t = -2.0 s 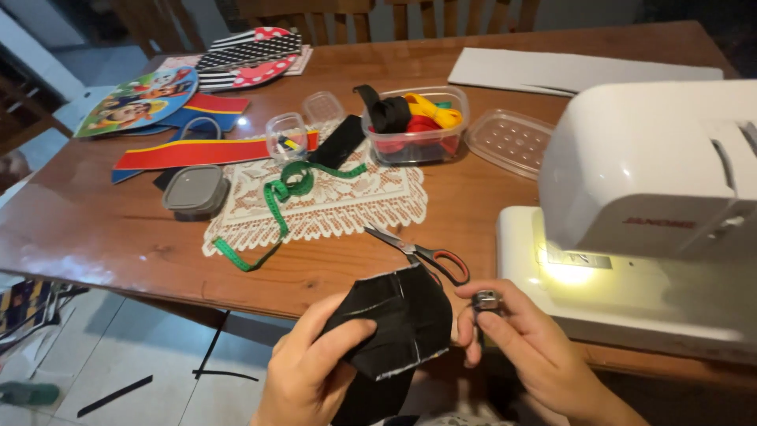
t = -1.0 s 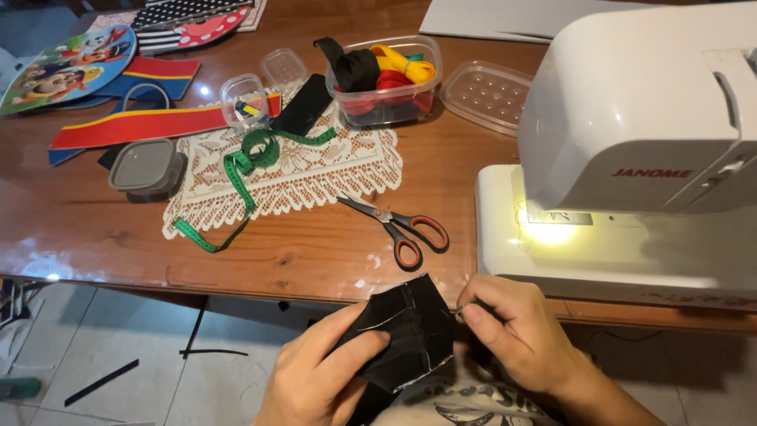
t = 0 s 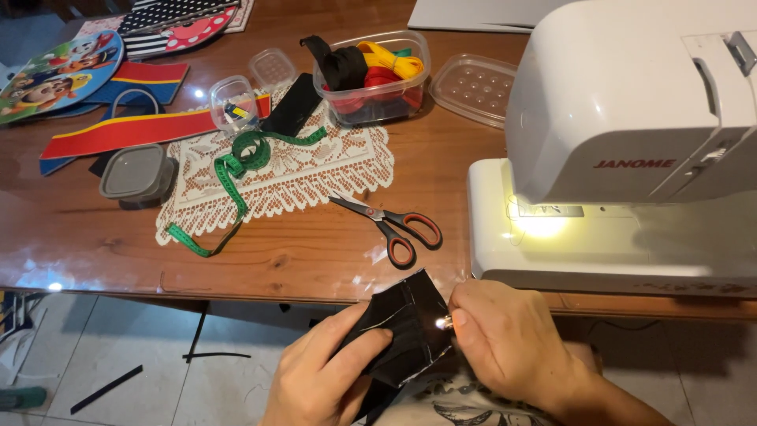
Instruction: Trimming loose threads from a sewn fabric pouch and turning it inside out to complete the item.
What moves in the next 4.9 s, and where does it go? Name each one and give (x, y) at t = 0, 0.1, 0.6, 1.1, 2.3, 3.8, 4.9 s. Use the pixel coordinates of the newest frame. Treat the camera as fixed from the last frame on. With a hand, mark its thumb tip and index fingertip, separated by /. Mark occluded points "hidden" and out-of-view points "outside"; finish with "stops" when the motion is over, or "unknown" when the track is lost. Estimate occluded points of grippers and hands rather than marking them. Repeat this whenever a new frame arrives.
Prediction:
navy and yellow zip pouch with black inside: (400, 337) (401, 337) (412, 343) (406, 336) (410, 335) (405, 326) (326, 256)
black lighter with yellow label: (452, 322) (451, 325) (446, 315) (447, 338) (452, 338) (480, 320) (437, 250)
left hand: (362, 355)/(382, 334) (364, 354)/(385, 334) (376, 360)/(399, 340) (366, 351)/(389, 333) (375, 351)/(395, 334) (371, 348)/(383, 324) (265, 294)/(296, 254)
right hand: (460, 313)/(467, 325) (457, 319)/(467, 327) (456, 308)/(461, 316) (454, 329)/(467, 336) (460, 329)/(471, 334) (499, 315)/(476, 327) (402, 269)/(429, 281)

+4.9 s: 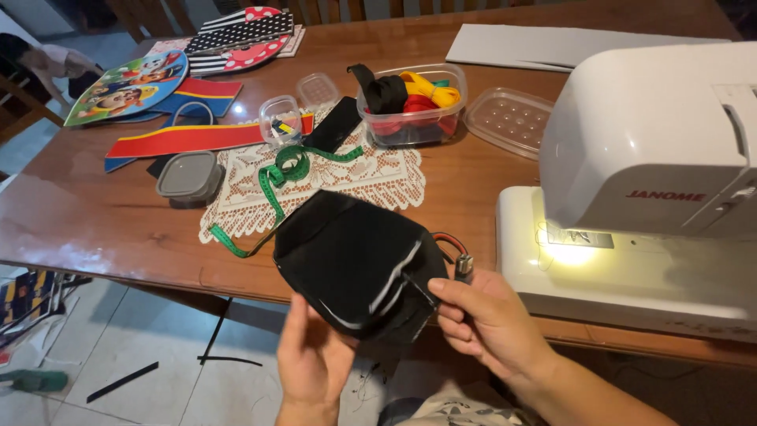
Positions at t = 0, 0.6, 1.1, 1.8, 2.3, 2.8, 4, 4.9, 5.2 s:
navy and yellow zip pouch with black inside: (358, 266) (349, 300) (356, 298) (362, 296) (360, 295) (362, 296) (364, 296) (330, 291) (306, 297)
black lighter with yellow label: (465, 270) (435, 304) (435, 298) (437, 296) (434, 317) (434, 324) (437, 323) (439, 257) (415, 193)
left hand: (299, 297)/(329, 263) (324, 282)/(321, 343) (334, 284)/(330, 345) (344, 283)/(342, 334) (340, 281)/(340, 330) (343, 282)/(342, 332) (344, 285)/(341, 342) (342, 298)/(345, 353) (354, 309)/(347, 364)
right hand: (430, 285)/(455, 299) (445, 292)/(464, 322) (444, 283)/(454, 312) (450, 288)/(460, 315) (446, 305)/(461, 332) (446, 310)/(463, 337) (448, 310)/(465, 335) (451, 262)/(442, 266) (432, 203)/(434, 188)

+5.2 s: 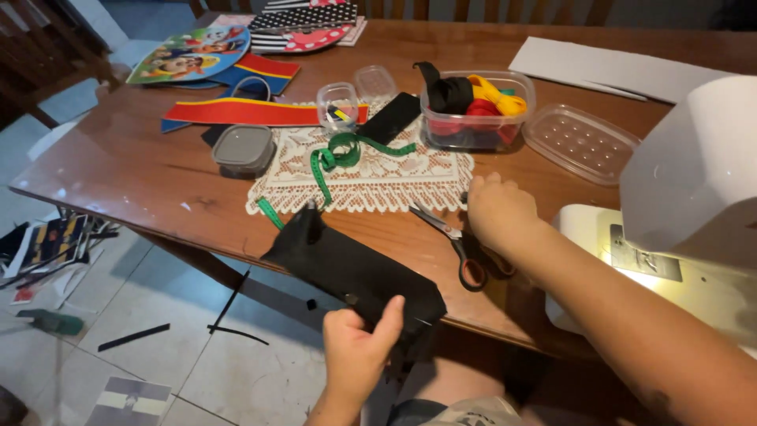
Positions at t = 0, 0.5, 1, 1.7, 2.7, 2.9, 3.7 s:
navy and yellow zip pouch with black inside: (355, 282) (404, 273) (432, 274) (463, 261) (499, 274) (483, 271) (429, 283)
black lighter with yellow label: (466, 198) (496, 193) stops
left hand: (401, 301)/(387, 354) (437, 325)/(402, 342) (449, 311)/(446, 313) (349, 276)/(357, 278) (460, 336)/(456, 325) (525, 370)/(529, 347) (435, 302)/(417, 264)
right hand: (480, 210)/(484, 195) (413, 275)/(407, 245) (457, 306)/(463, 305) (575, 273)/(574, 273) (528, 283)/(546, 268) (510, 316)/(538, 299) (523, 295)/(521, 284)

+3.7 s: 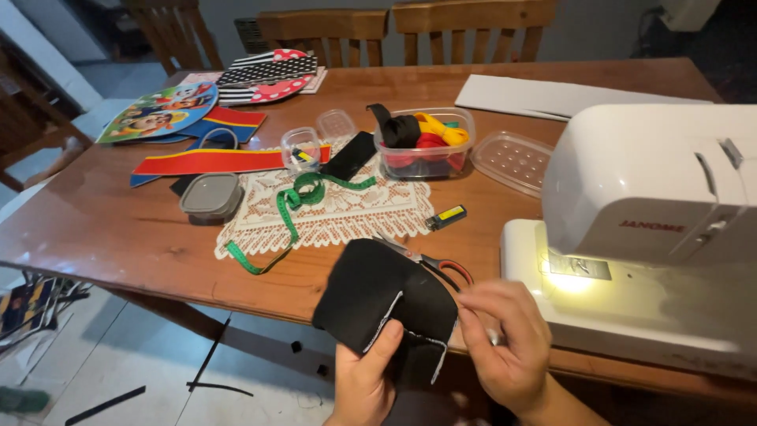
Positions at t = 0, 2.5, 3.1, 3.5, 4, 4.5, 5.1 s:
navy and yellow zip pouch with black inside: (386, 308) (394, 299) (428, 341) (435, 355) (415, 366) (454, 333) (426, 362)
left hand: (396, 326)/(379, 291) outside/(429, 381) (389, 322)/(416, 311) (383, 317)/(362, 293) (335, 350)/(337, 372) (363, 333)/(387, 307) (384, 343)/(376, 293)
right hand: (466, 309)/(463, 298) (444, 313)/(451, 276) (454, 307)/(430, 312) (461, 327)/(446, 333) (461, 309)/(448, 302) (535, 289)/(508, 292) (516, 400)/(448, 357)

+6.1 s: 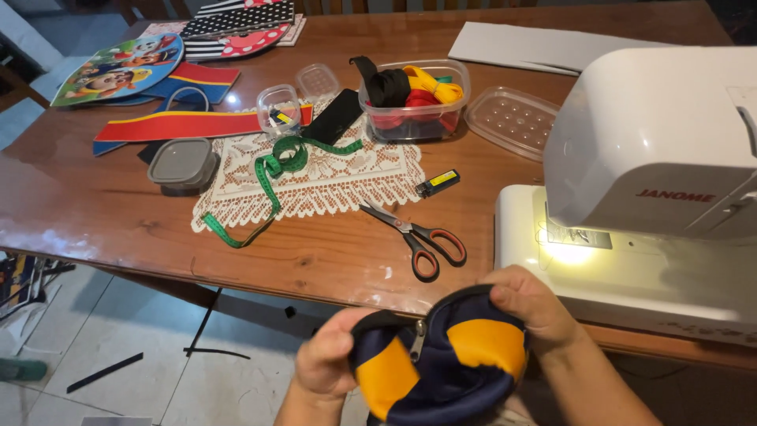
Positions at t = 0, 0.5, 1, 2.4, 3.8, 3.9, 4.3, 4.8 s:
navy and yellow zip pouch with black inside: (438, 355) (438, 363) (364, 314) (384, 310) (391, 267) (389, 281) (372, 289) (396, 268)
left hand: (361, 355)/(395, 338) (380, 410)/(425, 362) (353, 347)/(349, 294) (389, 342)/(384, 280) (361, 280)/(365, 266) (361, 283)/(373, 263) (369, 282)/(398, 267) (374, 306)/(381, 294)
right hand: (497, 294)/(496, 317) (431, 284)/(451, 291) (418, 319)/(400, 283) (426, 278)/(405, 268) (447, 280)/(441, 268) (449, 278)/(445, 268) (441, 282)/(436, 280) (455, 261)/(453, 267)

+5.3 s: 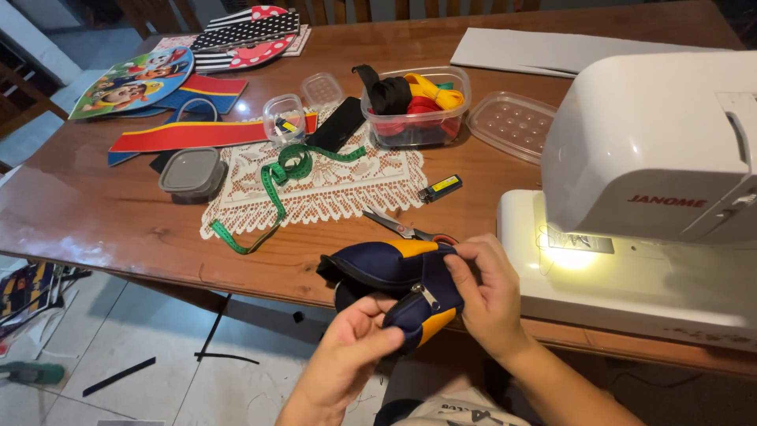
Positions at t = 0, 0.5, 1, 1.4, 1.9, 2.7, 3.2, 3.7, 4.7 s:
navy and yellow zip pouch with black inside: (393, 289) (382, 278) (387, 276) (408, 254) (388, 298) (409, 364) (377, 351) (363, 295) (380, 291)
left hand: (401, 332)/(401, 305) (400, 330)/(395, 275) (394, 327)/(401, 288) (402, 309)/(375, 291) (363, 302)/(358, 292) (329, 357)/(353, 362) (331, 390)/(345, 333) (366, 317)/(370, 277) (376, 286)/(407, 280)
right hand: (452, 259)/(451, 262) (417, 313)/(415, 303) (430, 302)/(434, 305) (413, 301)/(412, 287) (429, 284)/(433, 287) (423, 297)/(427, 308) (432, 266)/(423, 243) (405, 343)/(393, 278) (423, 323)/(455, 282)

